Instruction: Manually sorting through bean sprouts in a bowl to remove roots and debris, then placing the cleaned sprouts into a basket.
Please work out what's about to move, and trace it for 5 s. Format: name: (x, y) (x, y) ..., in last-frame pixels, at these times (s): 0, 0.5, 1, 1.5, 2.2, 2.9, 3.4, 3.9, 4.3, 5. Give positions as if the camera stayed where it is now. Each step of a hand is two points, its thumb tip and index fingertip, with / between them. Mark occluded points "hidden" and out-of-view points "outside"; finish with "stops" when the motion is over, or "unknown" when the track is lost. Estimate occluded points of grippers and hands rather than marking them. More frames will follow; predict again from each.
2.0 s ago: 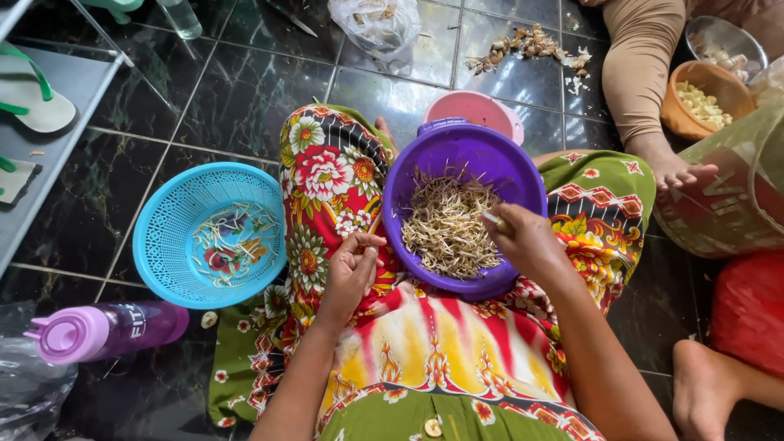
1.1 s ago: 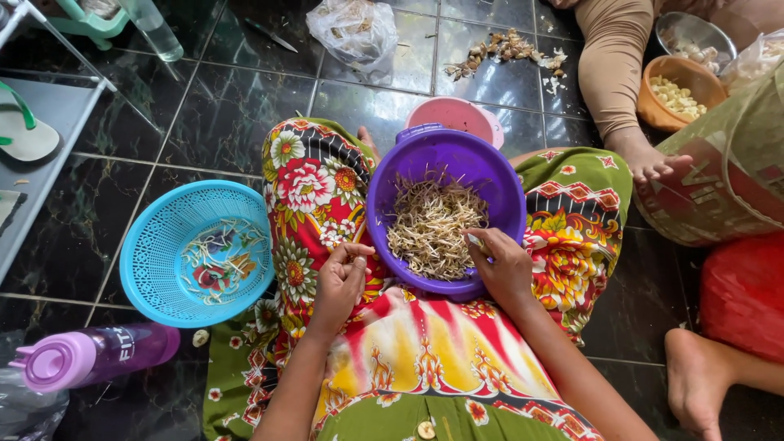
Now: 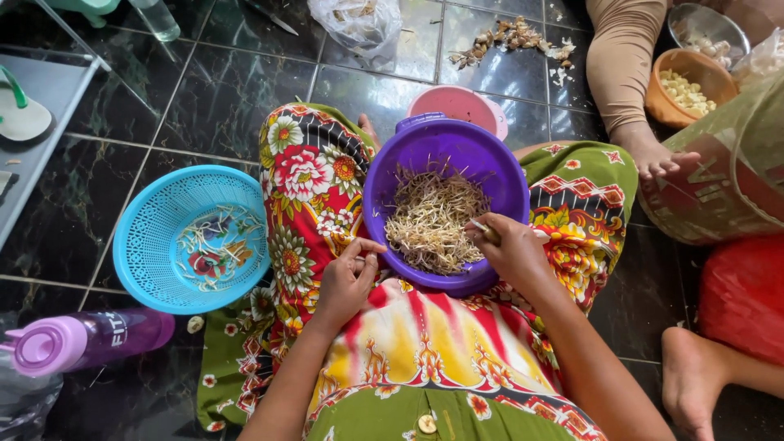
small wooden-handled knife: (484, 229) (445, 208) (432, 210) (437, 220) (468, 216) (506, 229) (489, 200) (499, 187) hidden hidden
left hand: (371, 259)/(386, 256) (370, 262)/(385, 257) (368, 261)/(381, 256) (370, 261)/(383, 257) (371, 266)/(384, 261) (377, 266)/(390, 263) (377, 264)/(388, 260) (369, 257)/(379, 247) (370, 262)/(380, 255) (358, 244)/(368, 244)
right hand: (477, 242)/(474, 234) (447, 221)/(430, 194) (432, 215)/(411, 192) (446, 233)/(424, 213) (469, 226)/(469, 218) (480, 238)/(472, 229) (479, 205)/(470, 188) (465, 195)/(464, 182) (464, 159)/(473, 133) (490, 161)/(479, 153)

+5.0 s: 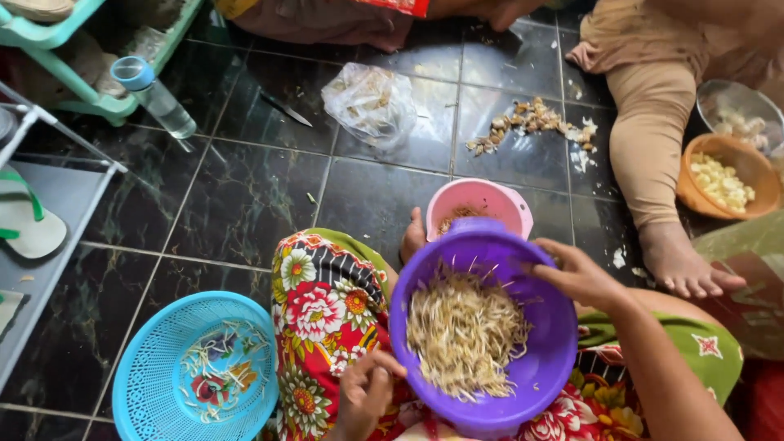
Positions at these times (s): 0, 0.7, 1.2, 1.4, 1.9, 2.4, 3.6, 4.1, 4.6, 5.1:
purple plastic bowl: (483, 327) (469, 297) (473, 281) (481, 286) (480, 304) (480, 318) (483, 326) stops
small wooden-handled knife: hidden (559, 315) (553, 319) (569, 327) (564, 341) (565, 346) (481, 372) (479, 312) (511, 329) (507, 337)
left hand: (388, 372)/(399, 375) (383, 307)/(385, 293) (397, 305)/(388, 291) (395, 320)/(385, 310) (401, 335)/(392, 325) (407, 349)/(399, 344) (407, 365)/(409, 372) (408, 363)/(408, 371) (405, 356)/(405, 360) (407, 357)/(407, 361)
right hand: (530, 272)/(517, 259) (533, 311)/(537, 295) (529, 312)/(533, 309) (544, 315)/(551, 304) (539, 330)/(550, 316) (540, 339)/(549, 323) (490, 383)/(472, 358) (471, 318)/(481, 312) (486, 338)/(480, 338) (490, 344)/(475, 335)

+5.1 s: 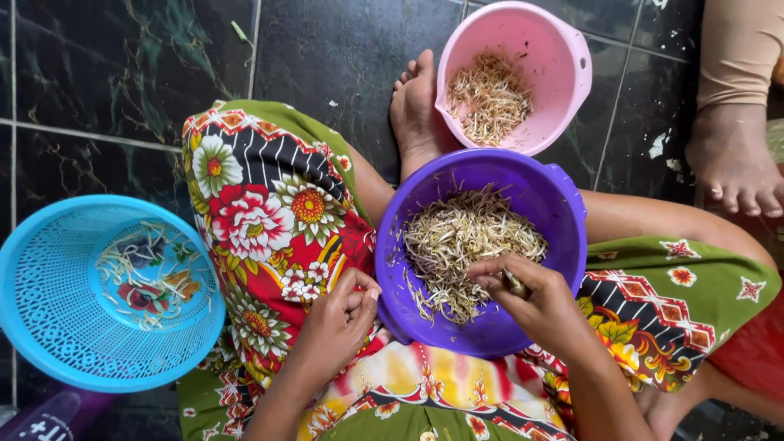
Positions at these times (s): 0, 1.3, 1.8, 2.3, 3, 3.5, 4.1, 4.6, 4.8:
small wooden-handled knife: (513, 283) (489, 319) (511, 309) (498, 313) (480, 317) (464, 310) (497, 323) (503, 320) (505, 320)
single bean sprout: (470, 279) (451, 312) (452, 307) (454, 312) (452, 307) (453, 308) (457, 314) stops
left hand: (375, 298)/(376, 300) (454, 322)/(442, 315) (455, 325)/(448, 309) (447, 315)/(446, 316) (444, 318)/(441, 317) (448, 322)/(446, 318) (449, 321)/(445, 319) (449, 316)/(447, 312) (450, 315)/(450, 312)
right hand: (488, 288)/(471, 274) (471, 333)/(457, 305) (469, 309)/(455, 298) (486, 312)/(458, 280) (464, 323)/(458, 303) (467, 319)/(465, 305) (473, 326)/(466, 316) (472, 317)/(471, 306) (474, 317)/(473, 307)

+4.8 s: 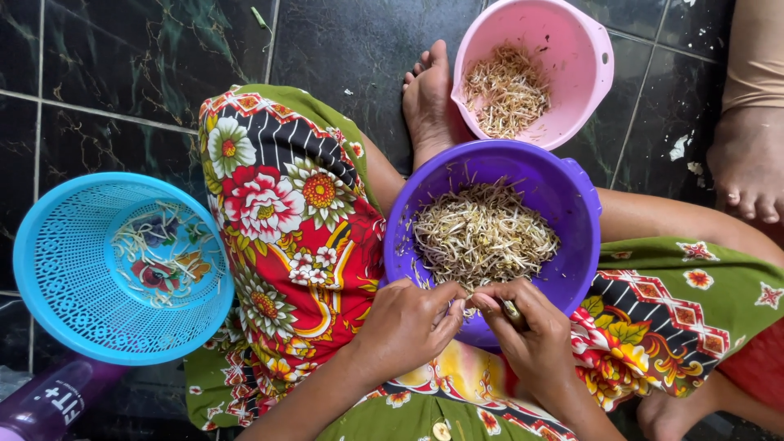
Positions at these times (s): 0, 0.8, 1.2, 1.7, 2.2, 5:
small wooden-handled knife: (512, 311) (478, 306) (483, 302) hidden hidden hidden
left hand: (457, 304)/(457, 302) (458, 307)/(453, 307) (459, 306)/(452, 308) (465, 322)/(464, 304) (476, 317)/(473, 314) (523, 294)/(537, 277)
right hand: (481, 308)/(480, 298) (483, 318)/(469, 298) (482, 316)/(472, 298) (398, 327)/(379, 302) (436, 310)/(402, 250) (180, 249)/(183, 246)

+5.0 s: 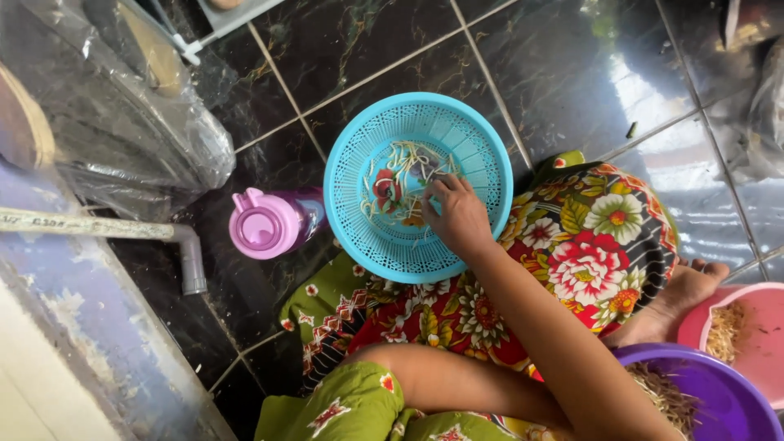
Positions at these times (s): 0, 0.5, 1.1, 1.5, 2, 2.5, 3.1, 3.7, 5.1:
purple plastic bowl: (692, 402) (692, 402) (692, 402) (692, 402) (692, 402) (692, 402) (692, 402) (692, 402) (651, 404)
small wooden-handled knife: hidden hidden (546, 404) (546, 404) (546, 404) (546, 404) (546, 404) (550, 400) (715, 422)
left hand: outside (597, 440)/outside outside (615, 438)/(621, 438) (619, 431)/(623, 434) (621, 436)/(627, 439) outside outside outside
right hand: (426, 199)/(429, 199) (528, 250)/(519, 245) (765, 361)/outside outside outside (641, 397)/(651, 390) outside (598, 431)/(606, 409) (732, 430)/(757, 388)

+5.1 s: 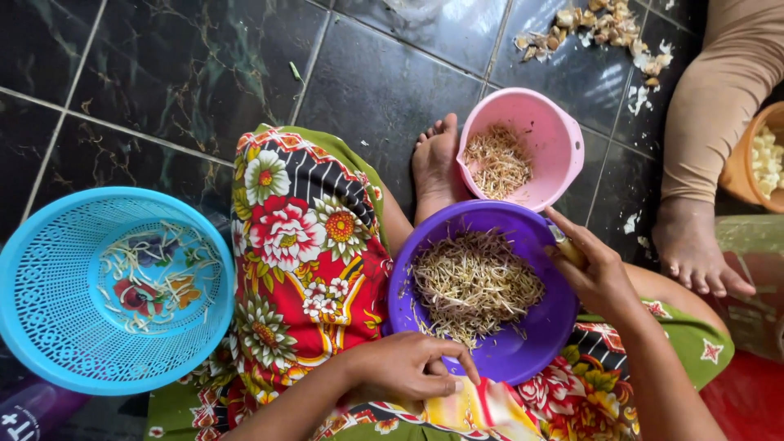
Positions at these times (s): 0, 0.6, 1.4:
purple plastic bowl: (483, 292) (430, 81) (412, 73)
small wooden-handled knife: (567, 249) (544, 89) (509, 207)
left hand: (445, 387)/(466, 385) (438, 349)/(452, 351) (446, 330)/(457, 335)
right hand: (555, 263)/(550, 214) (518, 93)/(538, 44) (511, 220)/(502, 202)

